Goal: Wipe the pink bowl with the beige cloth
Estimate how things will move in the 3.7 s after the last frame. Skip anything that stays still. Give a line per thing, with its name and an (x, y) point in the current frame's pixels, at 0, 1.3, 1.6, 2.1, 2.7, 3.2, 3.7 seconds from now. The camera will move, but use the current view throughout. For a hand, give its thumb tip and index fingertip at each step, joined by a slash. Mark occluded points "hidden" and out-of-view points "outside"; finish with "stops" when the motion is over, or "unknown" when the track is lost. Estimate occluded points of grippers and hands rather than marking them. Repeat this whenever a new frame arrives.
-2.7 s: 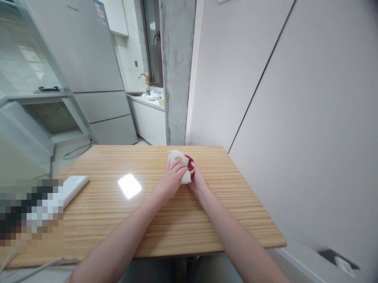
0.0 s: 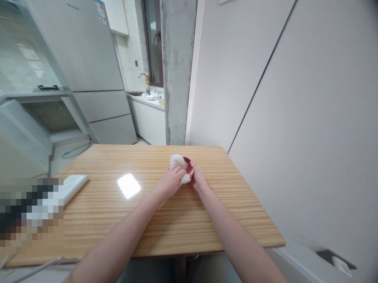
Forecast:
pink bowl: (186, 169) hidden (185, 170) (187, 170) (179, 175) (183, 172) (183, 167)
beige cloth: (180, 167) (178, 168) (177, 169) (180, 168) (164, 164) (170, 166) (172, 163)
left hand: (183, 180)/(187, 178) (184, 179)/(187, 176) (181, 178)/(185, 177) (184, 180)/(187, 178) (159, 157)/(162, 160) (174, 161)/(178, 157) (178, 165)/(174, 154)

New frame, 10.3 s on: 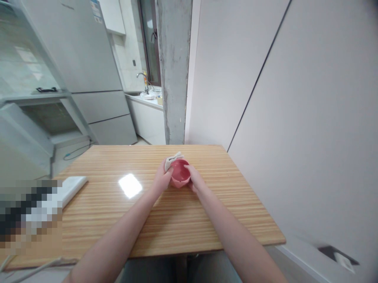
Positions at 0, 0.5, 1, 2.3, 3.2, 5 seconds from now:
pink bowl: (180, 173) (179, 172) (181, 168) (187, 164) (183, 163) (183, 165)
beige cloth: (171, 161) (168, 161) (167, 169) (176, 175) (174, 177) (173, 177)
left hand: (174, 167)/(176, 159) (175, 167)/(179, 158) (168, 158)/(172, 157) (176, 163)/(179, 161) (175, 162)/(177, 159) (173, 161)/(175, 159)
right hand: (183, 166)/(182, 164) (183, 164)/(182, 162) (186, 163)/(185, 160) (196, 158)/(190, 157) (185, 162)/(186, 161) (188, 161)/(187, 160)

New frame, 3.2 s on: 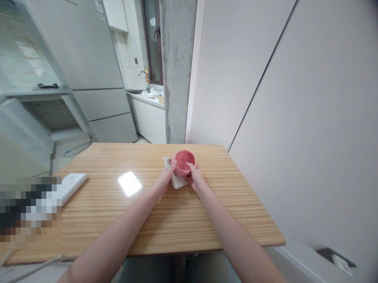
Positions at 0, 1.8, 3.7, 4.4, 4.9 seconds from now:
pink bowl: (185, 163) (185, 165) (221, 163) stops
beige cloth: (175, 176) (175, 176) (181, 168) (180, 178) (176, 172)
left hand: (176, 161)/(178, 159) (174, 160)/(177, 158) (170, 162)/(178, 162) (182, 166)/(182, 167) (153, 156)/(151, 160)
right hand: (187, 162)/(188, 160) (190, 161)/(189, 159) (193, 160)/(192, 161) (180, 169)/(181, 163) (199, 164)/(197, 161)

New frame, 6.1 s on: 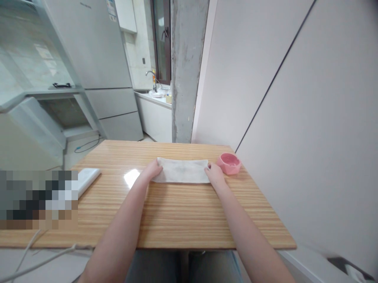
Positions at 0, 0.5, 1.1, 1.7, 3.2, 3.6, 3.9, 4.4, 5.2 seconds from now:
pink bowl: (229, 164) (229, 164) (229, 164) (229, 164) (229, 164) (229, 164) (228, 162) (191, 161) (125, 154)
beige cloth: (182, 171) (184, 172) (183, 169) (183, 171) (242, 195) stops
left hand: (162, 166)/(163, 164) (166, 169)/(164, 161) (158, 165)/(155, 152) (194, 176)/(201, 169) (186, 183)/(190, 181) (189, 183)/(193, 177) (191, 182)/(195, 172) (189, 176)/(195, 162) (134, 161)/(128, 160)
right hand: (207, 169)/(207, 169) (207, 168)/(207, 168) (207, 173)/(205, 169) (197, 174)/(192, 170) (187, 179)/(179, 173) (192, 176)/(186, 165) (223, 167)/(225, 162) (193, 171)/(189, 166) (193, 172)/(190, 169)

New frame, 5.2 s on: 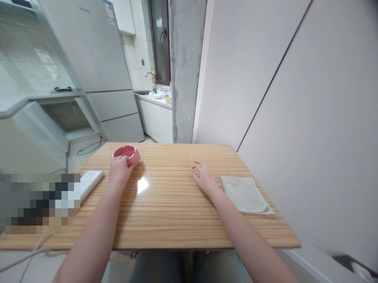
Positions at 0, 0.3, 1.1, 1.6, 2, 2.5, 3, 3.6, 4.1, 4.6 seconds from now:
beige cloth: (244, 194) (244, 194) (238, 192) (206, 188) (131, 186) (115, 187) (110, 190) stops
left hand: (135, 163)/(130, 162) (133, 166)/(127, 163) (176, 174)/(177, 175) (200, 186)/(196, 171) (120, 185)/(119, 170) (107, 183)/(110, 176) (192, 182)/(196, 177) (192, 182)/(196, 180) (143, 157)/(136, 151) (139, 161)/(134, 162)
right hand: (194, 172)/(192, 169) (196, 172)/(193, 172) (213, 174)/(210, 173) unknown

